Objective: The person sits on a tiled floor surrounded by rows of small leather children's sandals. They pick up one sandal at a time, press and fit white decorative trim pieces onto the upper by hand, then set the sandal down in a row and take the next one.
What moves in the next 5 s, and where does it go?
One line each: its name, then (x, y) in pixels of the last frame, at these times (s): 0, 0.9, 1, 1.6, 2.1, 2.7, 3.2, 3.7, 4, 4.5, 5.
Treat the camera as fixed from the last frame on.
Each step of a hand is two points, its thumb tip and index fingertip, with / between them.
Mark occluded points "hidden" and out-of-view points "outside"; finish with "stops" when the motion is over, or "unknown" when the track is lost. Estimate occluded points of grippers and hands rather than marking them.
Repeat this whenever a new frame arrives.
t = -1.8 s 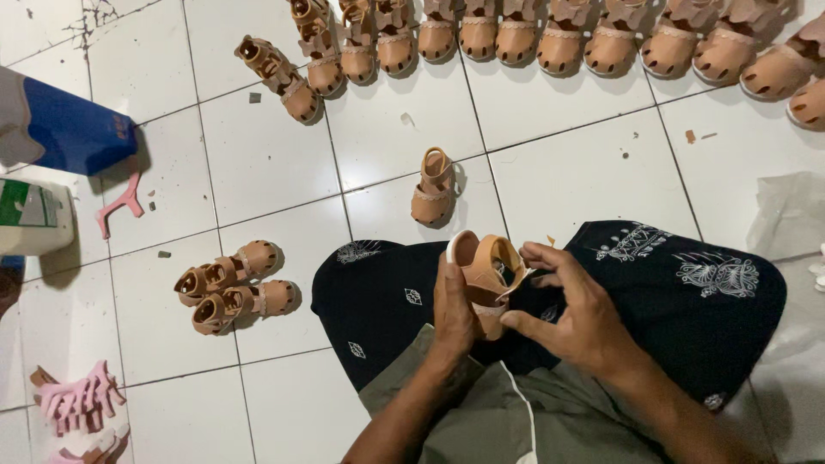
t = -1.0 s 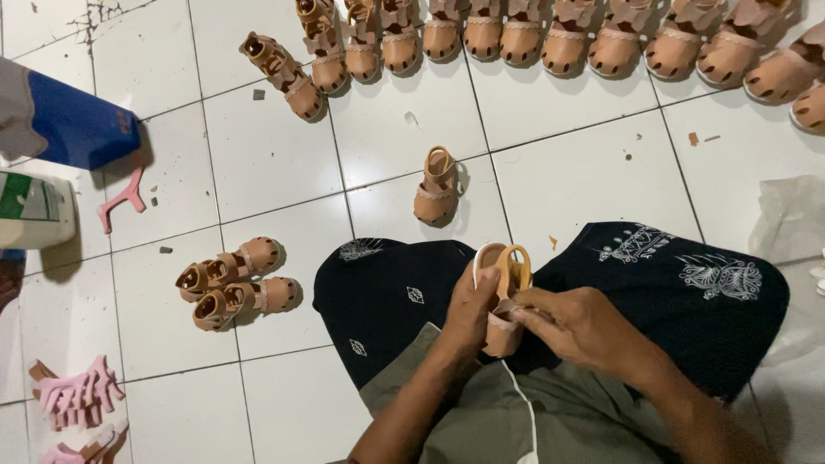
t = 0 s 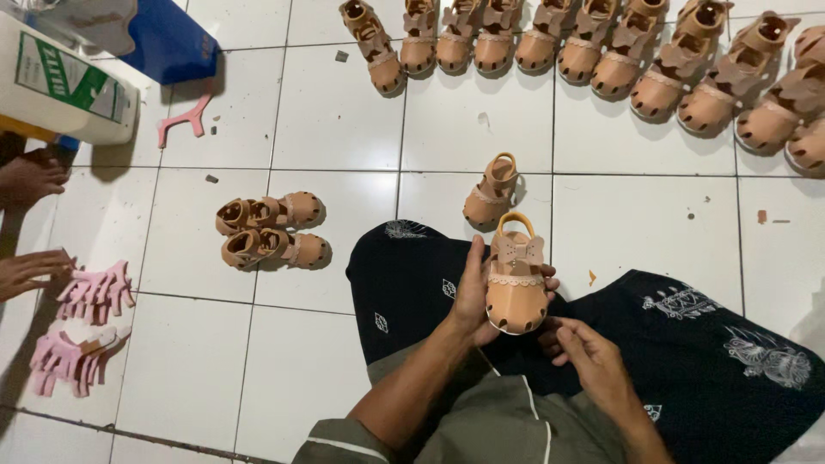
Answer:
tan child's sandal with bow: (516, 277) (416, 165) (419, 179) stops
tan child's sandal: (491, 192) (491, 192) (495, 191) (488, 207) (532, 241) (540, 245) (548, 245) stops
left hand: (474, 236)/(538, 250) (454, 182)/(450, 176) (491, 222)/(479, 192) (483, 235)/(488, 213) (515, 273)/(524, 236) (526, 280)/(528, 241) (532, 282)/(538, 239) stops
right hand: (563, 330)/(546, 322) (565, 315)/(557, 307) (559, 315)/(550, 305) outside outside outside outside outside outside outside outside

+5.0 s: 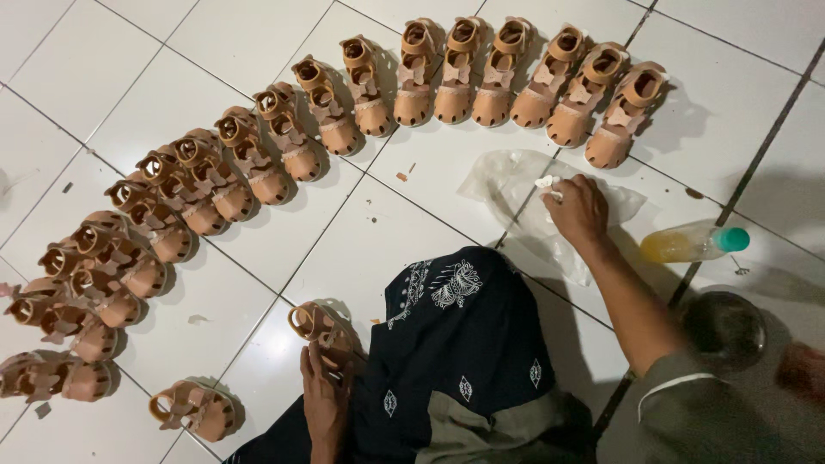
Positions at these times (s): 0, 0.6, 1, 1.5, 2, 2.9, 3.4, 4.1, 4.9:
tan child's sandal: (324, 335) (328, 332) (325, 331) (325, 331) (325, 331) (325, 331) (327, 319) (326, 321) (332, 324)
small pale bow trim: hidden (554, 190) (540, 182) (463, 295) (422, 342) (359, 312) (360, 316) (335, 329) (334, 330)
small white trim piece: hidden hidden hidden (473, 311) (527, 199) hidden hidden hidden hidden
left hand: (348, 362)/(311, 337) (350, 361)/(311, 338) (346, 362)/(307, 339) (449, 329)/(442, 316) (408, 341)/(419, 343) (317, 363)/(312, 358) (322, 309)/(297, 308) (327, 346)/(319, 338) (322, 339)/(319, 338)
right hand: (543, 194)/(554, 186) (542, 192)/(557, 187) (538, 186)/(540, 182) (479, 299)/(470, 288) (530, 189)/(535, 183) (367, 307)/(370, 305) (367, 311)/(369, 303) (347, 319)/(347, 313) (343, 318)/(348, 315)

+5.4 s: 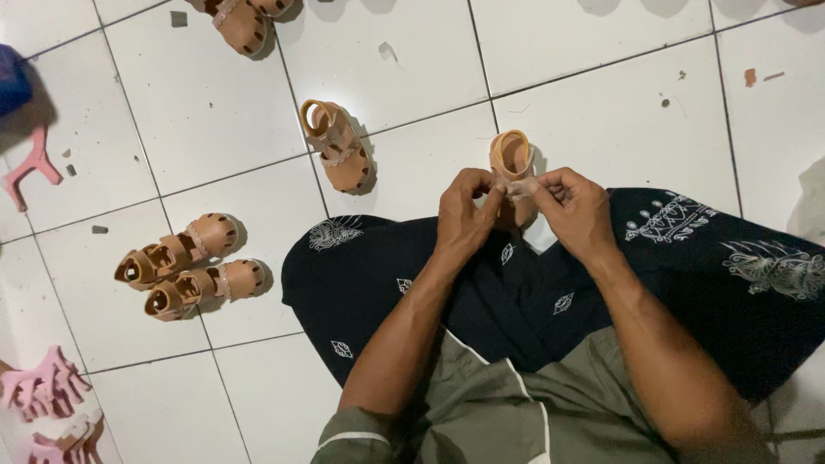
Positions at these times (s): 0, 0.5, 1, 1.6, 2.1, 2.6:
left hand: (500, 186)/(495, 183) (502, 187)/(498, 188) (518, 202)/(510, 198) (512, 194)/(503, 186) (508, 193)/(498, 190) (505, 187)/(495, 185)
right hand: (532, 185)/(536, 186) (527, 192)/(532, 185) (527, 198)/(524, 192) (521, 203)/(517, 194) (530, 188)/(531, 187) (533, 186)/(538, 183)

